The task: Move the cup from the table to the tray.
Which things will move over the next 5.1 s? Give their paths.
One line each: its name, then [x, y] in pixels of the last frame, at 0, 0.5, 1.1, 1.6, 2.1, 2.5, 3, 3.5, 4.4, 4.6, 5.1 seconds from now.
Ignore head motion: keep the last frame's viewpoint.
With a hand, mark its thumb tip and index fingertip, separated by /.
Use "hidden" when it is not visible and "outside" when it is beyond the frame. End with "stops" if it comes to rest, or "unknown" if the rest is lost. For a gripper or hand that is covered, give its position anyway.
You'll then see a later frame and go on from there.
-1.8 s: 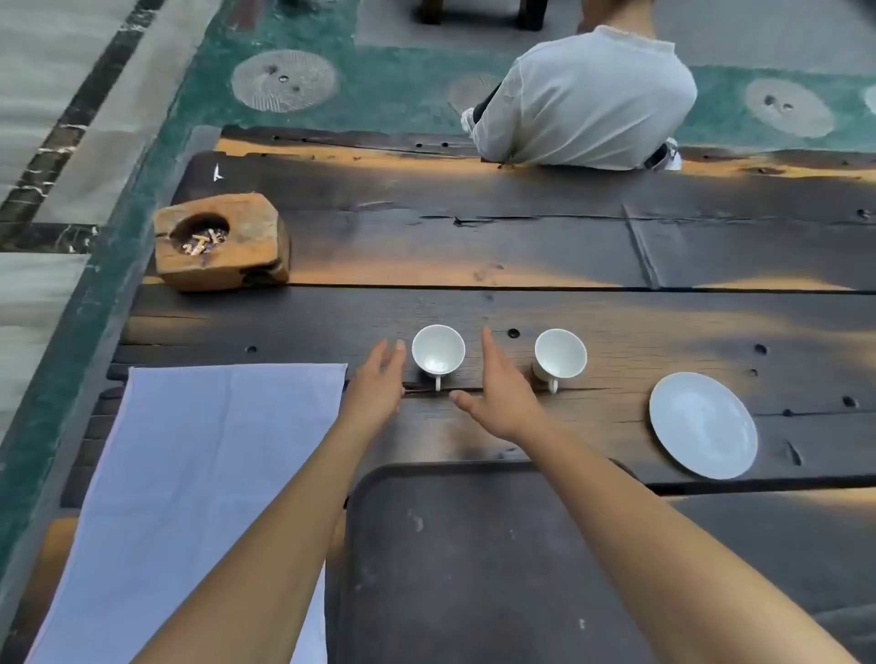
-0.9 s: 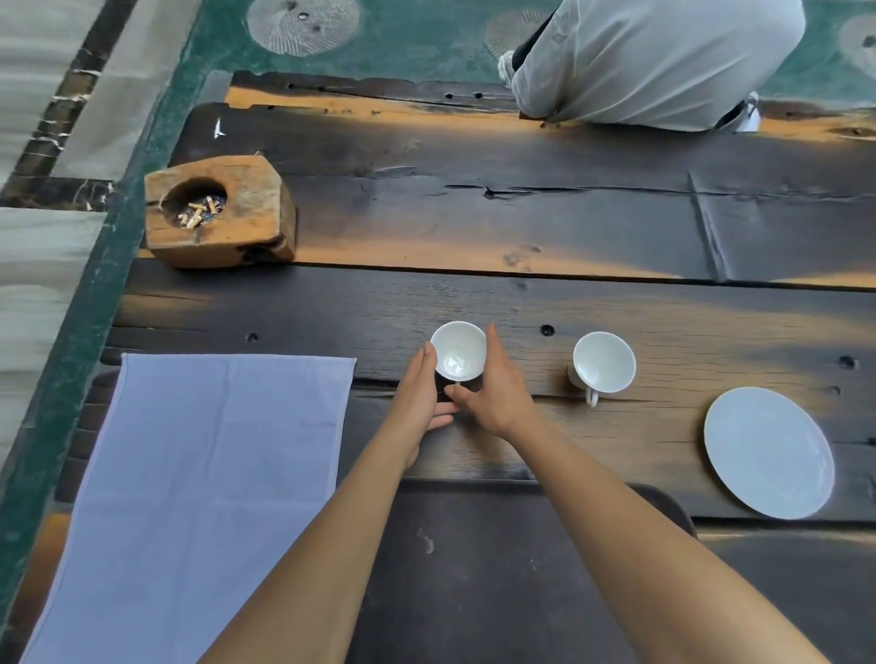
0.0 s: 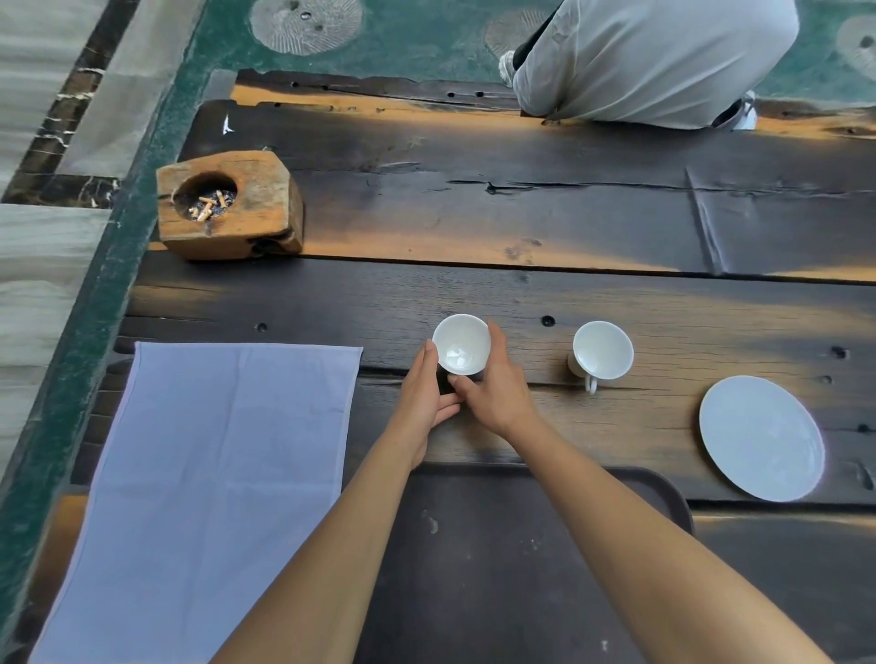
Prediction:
white cup: [461, 346] [445, 386] [425, 476] [416, 534] [414, 549] stops
left hand: [433, 342]/[438, 338] [415, 386]/[429, 376] [390, 497]/[400, 465] [382, 561]/[391, 525] [384, 574]/[385, 541] [383, 576]/[381, 540] [369, 564]/[367, 532] [494, 515]/[500, 483] [591, 378]/[574, 376] [585, 357]/[561, 354] [584, 346]/[575, 346]
right hand: [457, 376]/[486, 326] [440, 418]/[465, 363] [420, 518]/[446, 449] [411, 581]/[438, 502] [416, 600]/[439, 518] [414, 598]/[443, 517] [435, 578]/[481, 499] [585, 515]/[625, 455] [631, 424]/[672, 364] [611, 406]/[663, 345] [595, 390]/[645, 335]

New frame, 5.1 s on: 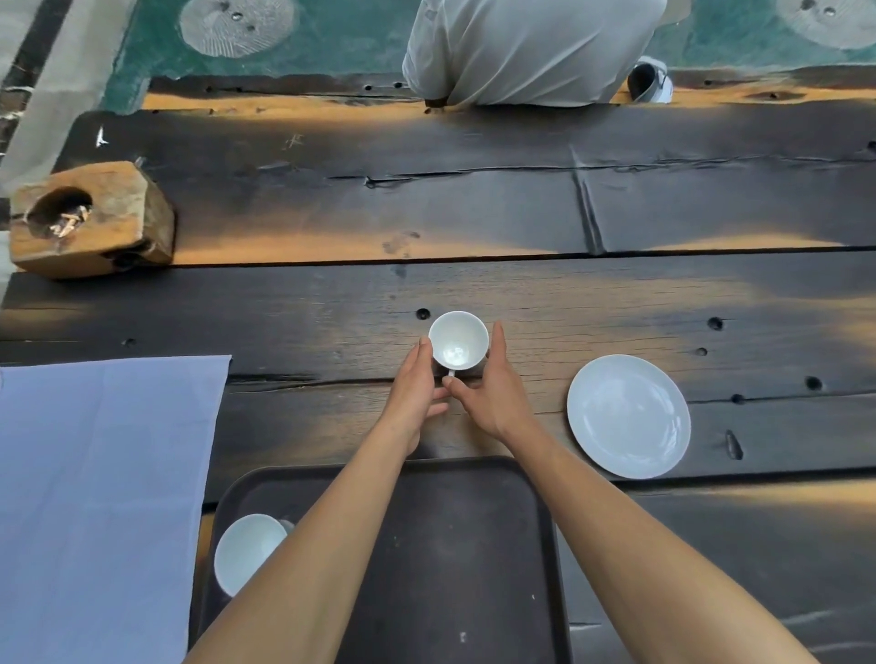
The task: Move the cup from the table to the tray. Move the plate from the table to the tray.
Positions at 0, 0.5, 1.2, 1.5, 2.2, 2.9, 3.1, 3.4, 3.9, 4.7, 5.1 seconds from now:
white cup: [458, 342] [458, 342] [466, 375] [468, 419] [477, 522] [477, 540] stops
left hand: [425, 339]/[432, 338] [431, 335]/[441, 335] [441, 373]/[447, 368] [443, 428]/[447, 415] [452, 545]/[454, 521] [453, 564]/[452, 537] [449, 566]/[450, 543] [426, 566]/[428, 538] [470, 562]/[469, 529] [587, 466]/[583, 448] [584, 435]/[569, 422]
right hand: [446, 381]/[499, 321] [446, 375]/[482, 325] [460, 412]/[486, 360] [462, 459]/[486, 402] [474, 568]/[498, 496] [473, 588]/[510, 506] [468, 591]/[526, 508] [485, 610]/[556, 525] [541, 592]/[614, 520] [710, 494]/[742, 435] [700, 442]/[733, 398]

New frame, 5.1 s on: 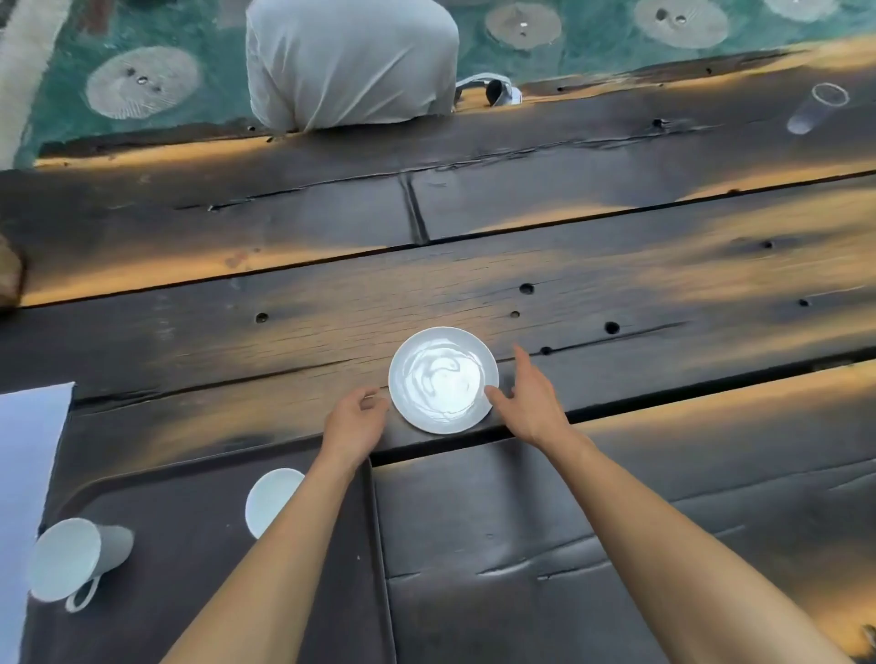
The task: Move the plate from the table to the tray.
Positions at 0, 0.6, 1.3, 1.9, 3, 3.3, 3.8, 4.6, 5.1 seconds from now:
white plate: [443, 381] [444, 381] [442, 374] [405, 390] [248, 602] [260, 658] outside [303, 645] [309, 635]
left hand: [383, 399]/[380, 391] [402, 386]/[400, 377] [398, 385]/[397, 368] [337, 412]/[345, 382] [154, 644]/[137, 630] outside outside outside/[229, 657] outside/[234, 645]
right hand: [486, 388]/[519, 347] [478, 376]/[507, 342] [500, 377]/[490, 360] [467, 397]/[458, 376] [321, 611]/[300, 603] outside/[309, 652] outside [362, 655]/[349, 638] [366, 644]/[353, 634]

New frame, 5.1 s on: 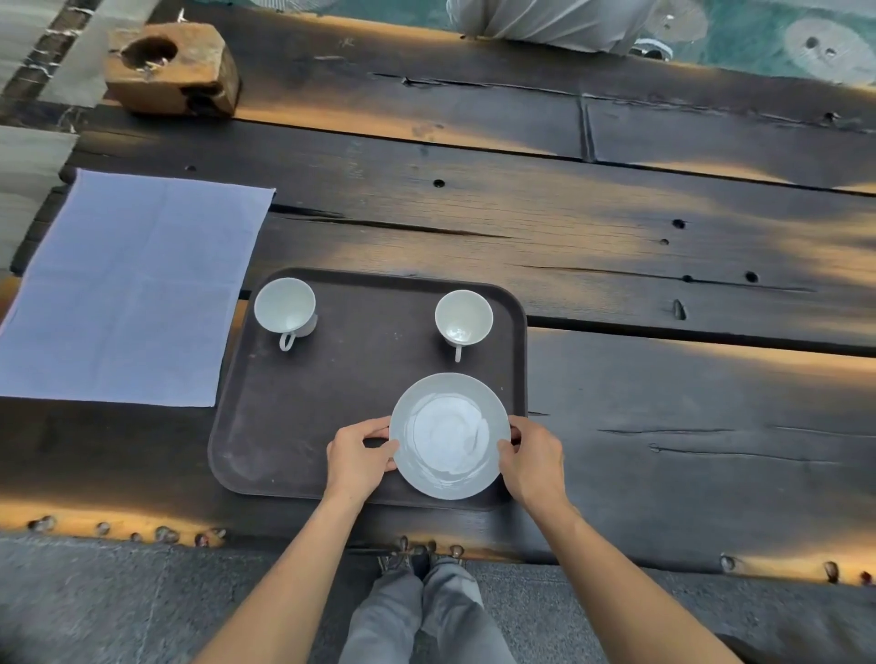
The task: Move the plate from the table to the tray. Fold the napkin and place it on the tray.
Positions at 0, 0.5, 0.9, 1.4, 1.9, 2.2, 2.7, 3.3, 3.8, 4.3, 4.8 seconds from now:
pale lavender cloth napkin: [137, 281] [137, 281] [137, 281] [137, 281] [137, 281] [137, 281] [137, 281] [137, 281] [137, 281] [137, 281] [156, 294]
left hand: [394, 443]/[397, 418] [398, 443]/[402, 419] [398, 442]/[402, 422] [403, 438]/[397, 420] [382, 438]/[370, 428] [314, 439]/[311, 429] [50, 447]/[56, 437] outside outside [47, 225]/[52, 218] [93, 187]/[112, 167]
right hand: [511, 445]/[498, 437] [520, 452]/[499, 442] [515, 452]/[501, 434] [497, 450]/[501, 429] [469, 441]/[490, 398] [402, 436]/[417, 393] [193, 411]/[218, 368] [126, 337]/[148, 307] [180, 279]/[222, 254] [235, 219]/[258, 203] [247, 195]/[249, 186]

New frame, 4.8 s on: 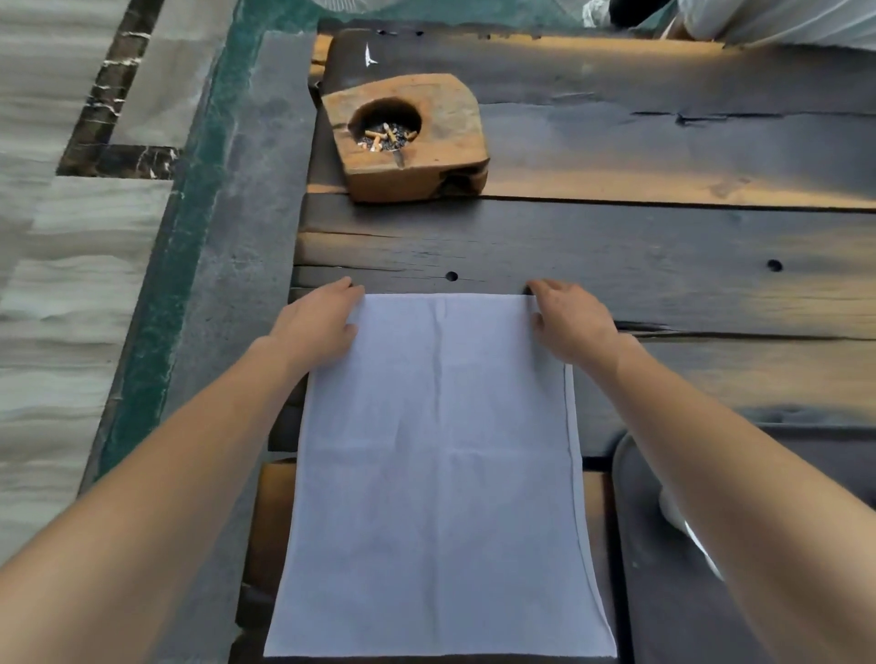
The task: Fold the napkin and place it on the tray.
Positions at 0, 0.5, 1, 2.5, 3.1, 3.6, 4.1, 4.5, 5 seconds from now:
pale lavender cloth napkin: [439, 455] [439, 455] [439, 425] [441, 510] [439, 507] [440, 511] [438, 509] [437, 511] [444, 515]
left hand: [348, 320]/[357, 285] [334, 300]/[349, 294] [322, 263]/[334, 266] [292, 657]/[310, 645] [305, 639]/[308, 633] [311, 630]/[310, 630] [316, 620]/[312, 610] [300, 587]/[271, 560] [285, 571]/[281, 572]
right hand: [548, 314]/[537, 296] [560, 305]/[544, 296] [571, 267]/[560, 264] [600, 598]/[588, 594] [574, 603]/[579, 594] [573, 593]/[583, 601] [574, 596]/[583, 602] [563, 570]/[574, 589] [549, 436]/[536, 409]

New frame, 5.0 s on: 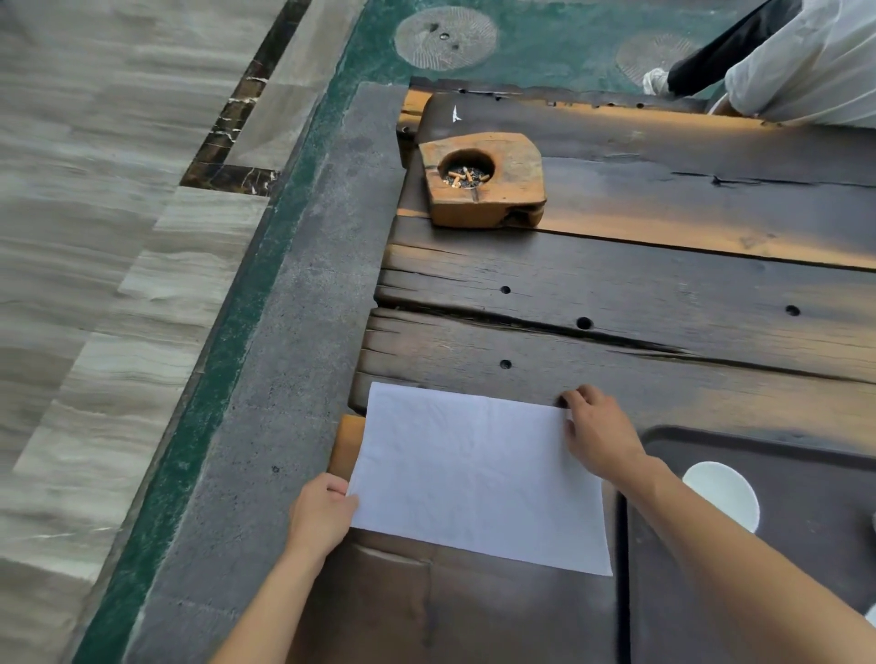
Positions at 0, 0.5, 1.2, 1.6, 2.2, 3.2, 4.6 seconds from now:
pale lavender cloth napkin: [479, 476] [460, 474] [472, 465] [472, 465] [469, 454] [461, 461] [460, 505]
left hand: [353, 495]/[351, 494] [339, 419]/[345, 417] [435, 335]/[439, 332] [423, 355]/[422, 344] [426, 336]/[412, 343] [402, 367]/[403, 368] [381, 572]/[386, 560]
right hand: [574, 422]/[565, 402] [582, 464]/[583, 460] [546, 556]/[554, 561] [542, 421]/[550, 426] [536, 347]/[533, 340] [543, 376]/[534, 374] [528, 579]/[519, 564]

